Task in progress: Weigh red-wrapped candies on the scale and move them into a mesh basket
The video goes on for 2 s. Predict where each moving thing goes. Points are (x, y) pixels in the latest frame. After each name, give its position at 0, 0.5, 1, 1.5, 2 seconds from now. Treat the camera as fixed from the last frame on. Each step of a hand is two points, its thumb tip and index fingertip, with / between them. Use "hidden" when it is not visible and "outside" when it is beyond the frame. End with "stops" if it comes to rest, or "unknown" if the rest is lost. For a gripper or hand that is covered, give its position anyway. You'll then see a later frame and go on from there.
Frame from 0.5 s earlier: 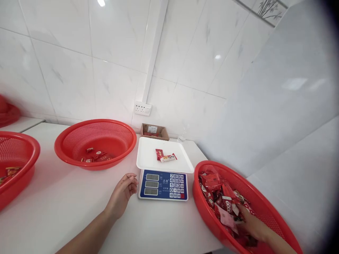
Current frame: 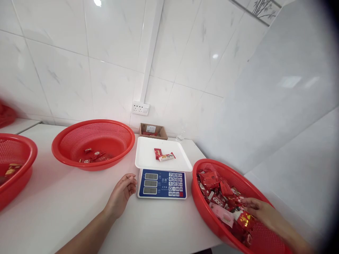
red and gold candy packet: hidden (230, 177) (177, 149) (168, 151) (168, 151)
red candy packet with white dots: hidden (237, 158) (186, 141) (177, 147) (167, 165)

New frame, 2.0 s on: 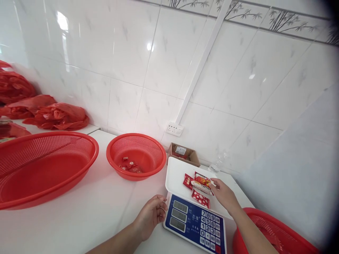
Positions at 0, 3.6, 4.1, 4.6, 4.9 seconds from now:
bright red packet with gold lettering: hidden outside outside (264, 223) (208, 197)
white and maroon CANDY packet: hidden outside outside outside (231, 214)
right hand: (210, 182)/(209, 181) outside unknown

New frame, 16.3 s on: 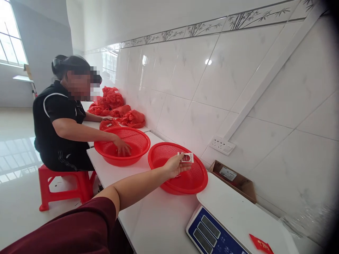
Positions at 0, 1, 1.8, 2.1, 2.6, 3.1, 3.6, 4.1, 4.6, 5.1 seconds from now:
white and maroon CANDY packet: (186, 157) outside outside outside outside outside outside outside outside outside
left hand: (184, 153)/(188, 157) outside outside outside outside outside (206, 247)/(196, 249) outside outside outside

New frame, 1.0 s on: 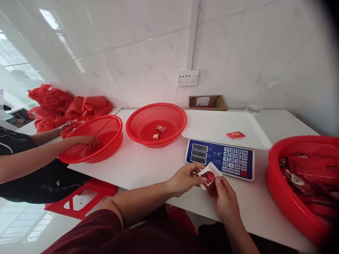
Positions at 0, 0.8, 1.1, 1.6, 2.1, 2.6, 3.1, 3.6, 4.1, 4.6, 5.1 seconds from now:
white and maroon CANDY packet: (210, 176) (204, 179) (204, 180) (200, 180) (203, 180) (205, 175) (205, 174) (204, 174) stops
left hand: (212, 180)/(209, 171) (202, 172)/(204, 175) (201, 172)/(203, 175) (201, 179)/(201, 180) (200, 174)/(196, 180) (199, 166)/(195, 171) (205, 178)/(202, 170) (199, 179)/(202, 170) (197, 178)/(201, 171) stops

